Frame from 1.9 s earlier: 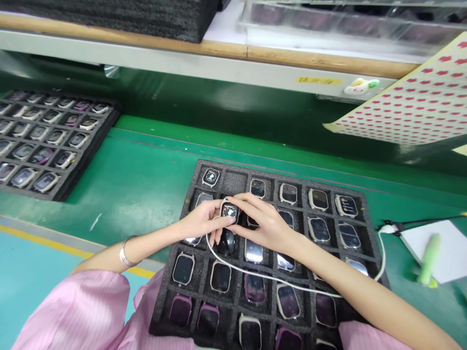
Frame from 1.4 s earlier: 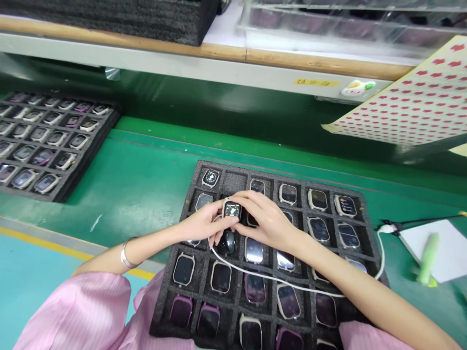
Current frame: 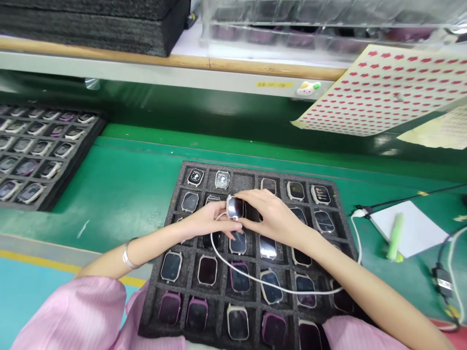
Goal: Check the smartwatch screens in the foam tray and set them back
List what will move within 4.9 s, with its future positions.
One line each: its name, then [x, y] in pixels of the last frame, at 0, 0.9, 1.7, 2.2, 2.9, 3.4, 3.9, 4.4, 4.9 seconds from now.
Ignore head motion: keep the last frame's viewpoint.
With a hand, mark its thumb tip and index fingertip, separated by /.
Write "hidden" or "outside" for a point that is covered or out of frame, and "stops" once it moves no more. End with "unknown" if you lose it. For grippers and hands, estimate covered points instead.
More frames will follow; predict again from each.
silver smartwatch: [235, 207] [231, 210] [231, 213] [232, 214] [233, 216] [246, 180] [247, 185] stops
silver smartwatch: [269, 186] [269, 186] [269, 186] [269, 186] [269, 186] [269, 186] [270, 187] [247, 210] [239, 213]
left hand: [245, 228]/[243, 216] [238, 218]/[229, 224] [238, 222]/[231, 223] [241, 222]/[231, 223] [242, 225]/[232, 224] [247, 224]/[239, 221] [245, 224]/[240, 222] [259, 235]/[253, 222] [249, 220]/[243, 221]
right hand: [238, 218]/[232, 201] [234, 220]/[231, 203] [232, 225]/[231, 205] [230, 227]/[230, 207] [229, 227]/[230, 209] [243, 189]/[245, 174] [267, 195]/[268, 183] [245, 223]/[242, 207] [235, 223]/[236, 207]

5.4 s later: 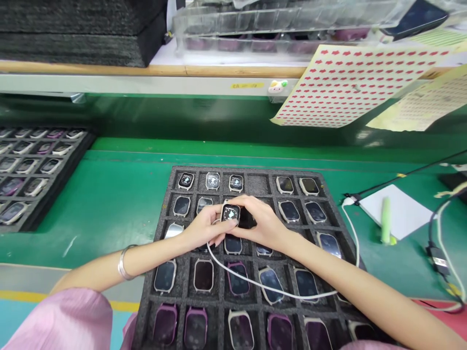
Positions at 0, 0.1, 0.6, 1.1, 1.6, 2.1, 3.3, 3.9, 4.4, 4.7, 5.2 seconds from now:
black charging dock with white cable: hidden hidden hidden hidden [236, 213] [249, 210] hidden [232, 213] [236, 216] stops
silver smartwatch: [231, 214] [230, 216] [232, 215] [234, 216] [265, 186] [259, 186] stops
silver smartwatch: [285, 184] [285, 184] [285, 184] [285, 184] [285, 184] [286, 185] [233, 214] [248, 214] [284, 188] stops
left hand: [239, 221]/[234, 222] [240, 222]/[234, 224] [243, 221]/[238, 220] [246, 223]/[240, 222] [247, 225]/[241, 220] [265, 231]/[258, 218] [243, 222]/[239, 220] [246, 225]/[246, 215] [245, 232]/[241, 224] [239, 243]/[247, 224] [242, 239]/[245, 225]
right hand: [228, 226]/[227, 207] [228, 228]/[227, 209] [230, 226]/[229, 204] [232, 229]/[230, 208] [265, 191]/[262, 175] [284, 193]/[286, 181] [232, 225]/[230, 207] [252, 224]/[247, 203] [308, 193]/[300, 183] [306, 195]/[305, 185] [302, 194]/[299, 184]

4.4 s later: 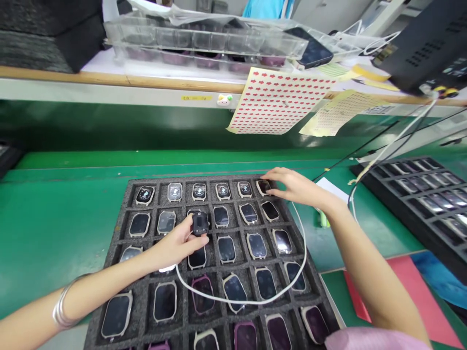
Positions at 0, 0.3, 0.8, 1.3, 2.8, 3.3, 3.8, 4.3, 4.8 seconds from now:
silver smartwatch: [264, 186] [263, 187] [264, 186] [208, 229] [197, 237] [200, 228] [201, 230] [265, 184] [261, 188]
left hand: [208, 238]/[206, 229] [203, 250]/[210, 230] [205, 247]/[208, 231] [208, 247]/[213, 225] [203, 244]/[207, 246] [209, 230]/[206, 229] [210, 234]/[208, 229] [212, 240]/[210, 230] [214, 242]/[212, 235]
right hand: [263, 191]/[256, 182] [261, 193]/[261, 183] [259, 192]/[256, 183] [215, 235]/[206, 215] [209, 233]/[197, 221] [200, 242]/[195, 217] [200, 240]/[197, 221] [259, 190]/[259, 177] [271, 216]/[260, 203]

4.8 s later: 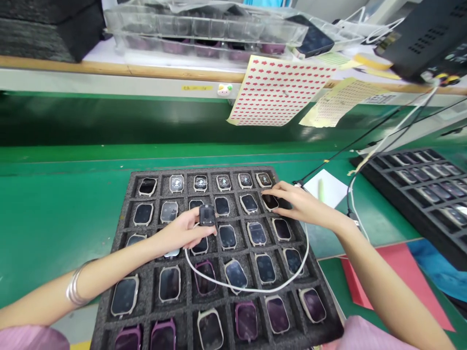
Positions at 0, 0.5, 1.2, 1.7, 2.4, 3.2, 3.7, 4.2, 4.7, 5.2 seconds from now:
black charging dock with white cable: [207, 215] [206, 221] hidden hidden [211, 225] [205, 223] hidden hidden hidden hidden
silver smartwatch: [270, 200] [216, 225] [205, 222] [206, 226] [274, 200] stops
silver smartwatch: [249, 203] [249, 203] [249, 203] [249, 203] [249, 203] [213, 220] [205, 221] [204, 224] stops
left hand: [217, 228]/[215, 223] [219, 245]/[221, 226] [217, 226]/[211, 229] [216, 228]/[208, 233] [218, 227]/[217, 241] [218, 247]/[218, 225] [215, 225]/[211, 226] [214, 228]/[213, 226] [216, 229]/[213, 227] [216, 232]/[214, 228]
right hand: [272, 206]/[262, 193] [220, 237]/[211, 218] [206, 233]/[202, 216] [207, 236]/[203, 217] [278, 207]/[271, 190] [218, 231]/[211, 214] [210, 229]/[204, 213] [209, 232]/[203, 216] stops

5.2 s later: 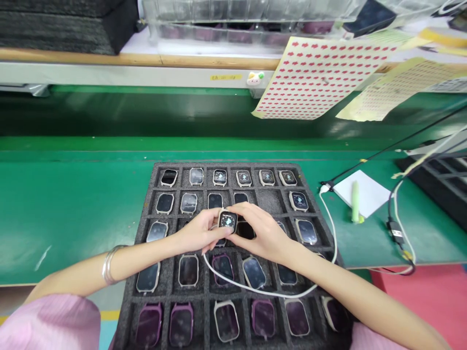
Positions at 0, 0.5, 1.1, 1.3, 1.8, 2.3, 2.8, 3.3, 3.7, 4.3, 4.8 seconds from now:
silver smartwatch: [228, 222] [232, 224] [271, 204] [271, 202] stops
silver smartwatch: [241, 198] [241, 198] [241, 198] [241, 201] [216, 217] [214, 222] [212, 224] [213, 225] [214, 226] [215, 226] [243, 201]
left hand: [238, 228]/[234, 224] [241, 238]/[238, 226] [229, 234]/[224, 228] [227, 238]/[224, 227] [227, 230]/[224, 223] [224, 226]/[221, 226] [223, 227]/[217, 228] [221, 229]/[219, 228] [223, 230]/[222, 226] [224, 231]/[222, 228] [224, 238]/[217, 225]
right hand: [228, 231]/[226, 213] [234, 234]/[229, 217] [252, 210]/[248, 195] [242, 208]/[241, 195] [219, 228]/[213, 211] [216, 234]/[215, 212] [215, 234]/[213, 212] [215, 236]/[213, 214] [216, 235]/[214, 215] [216, 236]/[214, 218] [244, 206]/[243, 191]

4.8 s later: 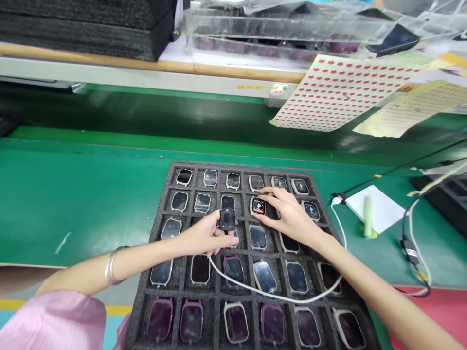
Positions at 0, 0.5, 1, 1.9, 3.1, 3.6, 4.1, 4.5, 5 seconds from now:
black charging dock with white cable: [227, 219] [217, 212] hidden hidden [201, 224] [194, 222] hidden hidden hidden
silver smartwatch: [228, 202] [229, 202] [218, 213] [217, 216] [232, 201] [228, 201] [222, 200] stops
silver smartwatch: [202, 202] [202, 202] [202, 202] [202, 202] [202, 202] [201, 200] [194, 221] [192, 227] [192, 228]
left hand: [239, 241]/[231, 227] [225, 227]/[223, 218] [229, 229]/[225, 219] [226, 221]/[225, 218] [211, 241]/[209, 230] [204, 239]/[204, 224] [202, 237]/[201, 227] [198, 228]/[195, 233] [200, 228]/[197, 231]
right hand: [257, 211]/[257, 197] [229, 210]/[229, 197] [220, 224]/[215, 207] [218, 226]/[215, 207] [233, 208]/[231, 192] [202, 206]/[202, 195] [195, 233]/[186, 214] [195, 235]/[187, 217] [194, 236]/[189, 217]

